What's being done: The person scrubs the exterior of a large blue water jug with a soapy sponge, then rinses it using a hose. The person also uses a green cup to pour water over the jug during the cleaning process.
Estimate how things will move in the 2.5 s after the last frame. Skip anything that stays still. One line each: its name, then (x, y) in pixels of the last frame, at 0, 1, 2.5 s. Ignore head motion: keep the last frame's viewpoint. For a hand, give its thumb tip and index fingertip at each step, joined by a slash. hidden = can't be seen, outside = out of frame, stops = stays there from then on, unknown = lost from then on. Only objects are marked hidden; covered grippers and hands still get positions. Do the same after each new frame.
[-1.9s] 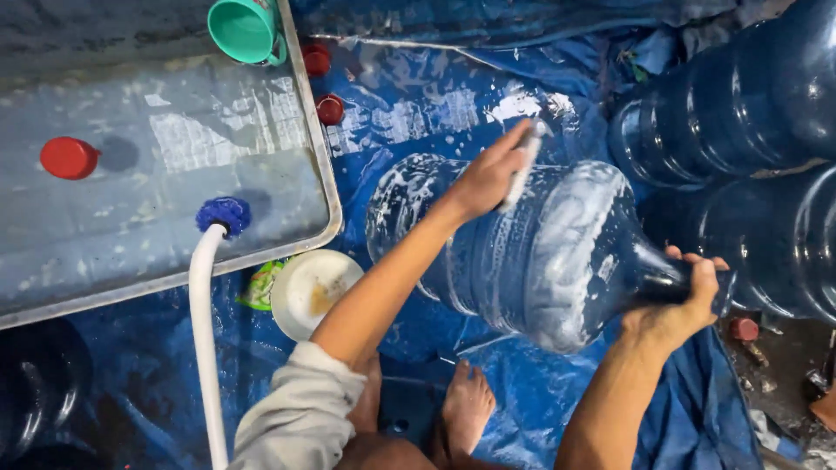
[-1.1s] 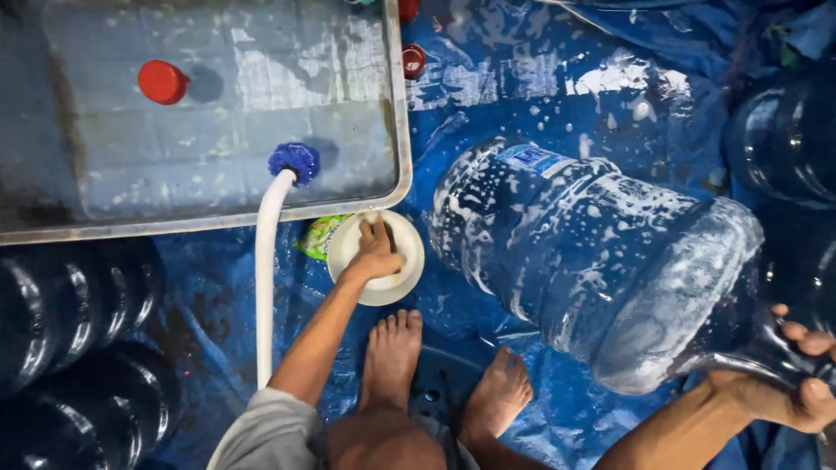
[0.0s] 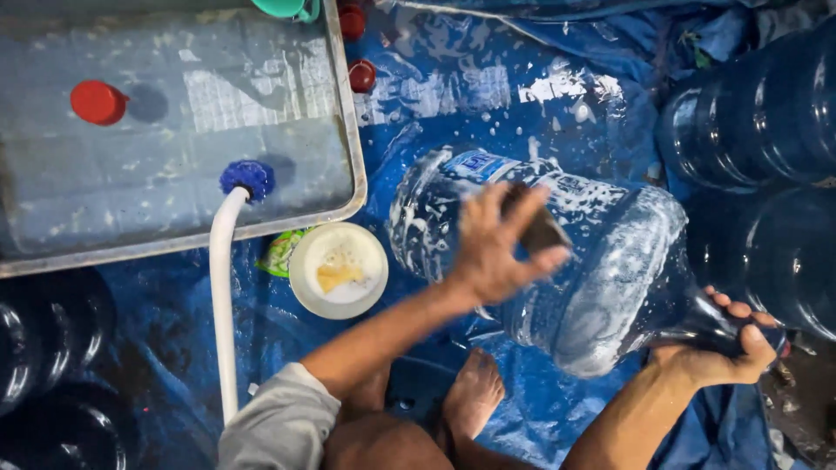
large blue water jug: (555, 258) (553, 132) (532, 139)
dark soapy scouring sponge: (537, 225) (342, 269) hidden
green plastic cup: (285, 7) (285, 7) outside
left hand: (544, 241)/(533, 177) (273, 25)/(238, 16) outside
right hand: (753, 332)/(763, 325) (622, 38)/(667, 34) outside

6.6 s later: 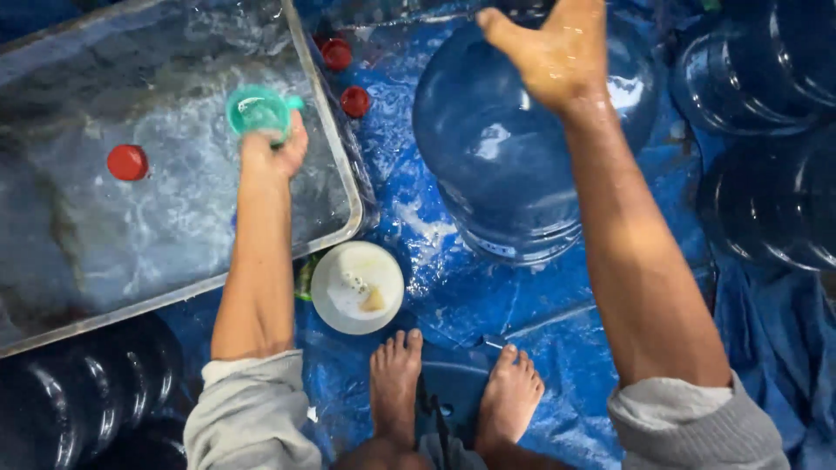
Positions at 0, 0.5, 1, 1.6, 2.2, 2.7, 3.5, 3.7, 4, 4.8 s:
large blue water jug: hidden (471, 140) (471, 145) (561, 113) (496, 69) (480, 127) (571, 147) (571, 147) (571, 147) (512, 131)
green plastic cup: (259, 114) hidden hidden (189, 150) stops
long white brush with blue head: hidden (226, 272) (226, 272) (226, 272) (69, 303) hidden hidden hidden (279, 187) (334, 159)

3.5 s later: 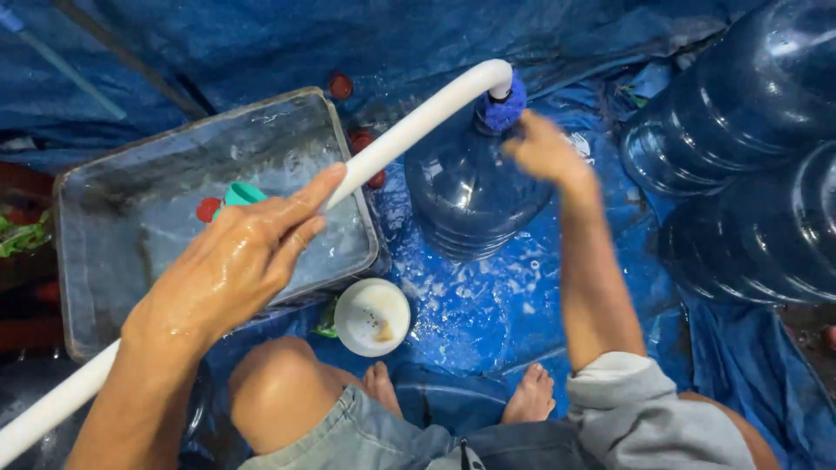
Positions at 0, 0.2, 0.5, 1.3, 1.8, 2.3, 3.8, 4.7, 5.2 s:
large blue water jug: (477, 176) (477, 176) (477, 176) (467, 183) (480, 174) (494, 179) (483, 177) (497, 179) (499, 173)
long white brush with blue head: (320, 198) (320, 197) (325, 198) (352, 191) (326, 225) (396, 263) (495, 264) (504, 277) (510, 275)
left hand: (318, 224)/(343, 164) (325, 229)/(353, 166) (320, 214)/(353, 151) (371, 201)/(388, 155) (317, 272)/(362, 217) (340, 373)/(352, 329) (446, 321)/(454, 349) (451, 315)/(456, 340) (447, 308)/(453, 336)
right hand: (503, 137)/(510, 103) outside outside (470, 89)/(449, 105) (531, 184)/(519, 191) (509, 166)/(481, 160) (438, 275)/(434, 280) (455, 264)/(443, 259) (450, 264)/(444, 269)

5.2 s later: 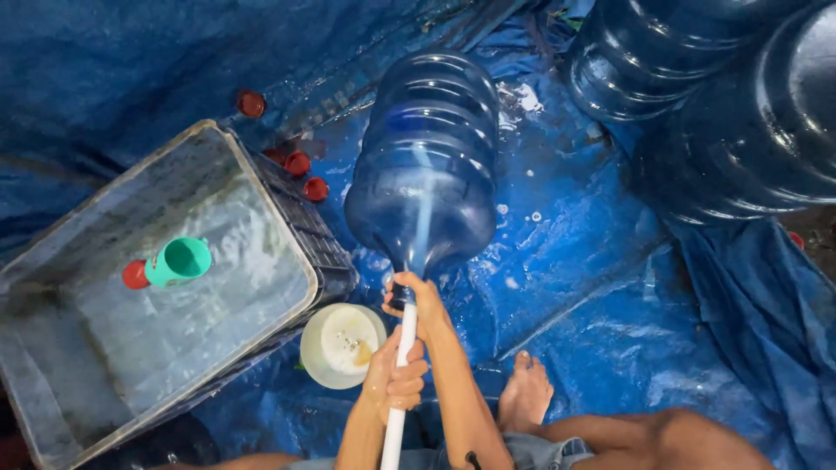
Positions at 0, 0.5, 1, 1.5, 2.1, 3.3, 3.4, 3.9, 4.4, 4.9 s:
long white brush with blue head: (409, 320) (403, 315) (407, 320) (390, 321) (397, 329) (396, 319) (397, 320) (393, 316) (411, 315) (397, 315)
left hand: (405, 327)/(417, 358) (406, 330)/(423, 354) (413, 321)/(432, 351) (396, 366)/(386, 352) (377, 372)/(388, 406) (390, 335)/(398, 361) (392, 325)/(397, 354) (395, 335)/(393, 344) (406, 316)/(414, 341) (403, 321)/(410, 347)
right hand: (395, 279)/(392, 286) (386, 285)/(391, 290) (390, 281)/(390, 288) (382, 277)/(382, 286) (386, 274)/(386, 284) (390, 291)/(380, 291) (395, 287)/(374, 277) (382, 285)/(387, 297) (403, 286)/(387, 284) (386, 286)/(389, 295)

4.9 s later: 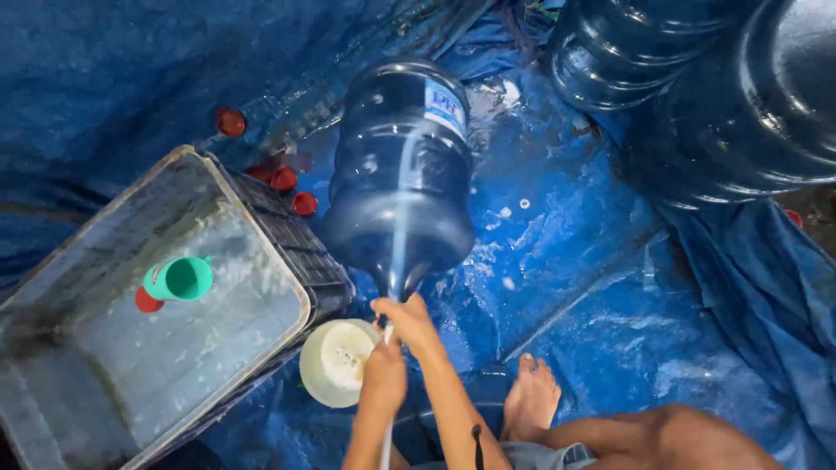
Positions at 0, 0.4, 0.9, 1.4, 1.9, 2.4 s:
large blue water jug: (402, 176) (392, 175) (417, 167) (387, 175) (414, 167) (420, 160)
left hand: (397, 332)/(406, 358) (393, 330)/(406, 346) (400, 335)/(416, 365) (393, 352)/(378, 346) (394, 373)/(396, 402) (396, 405)/(407, 419)
right hand: (376, 299)/(380, 307) (375, 298)/(382, 295) (386, 299)/(384, 302) (367, 294)/(380, 298) (379, 296)/(382, 299) (388, 288)/(385, 284)

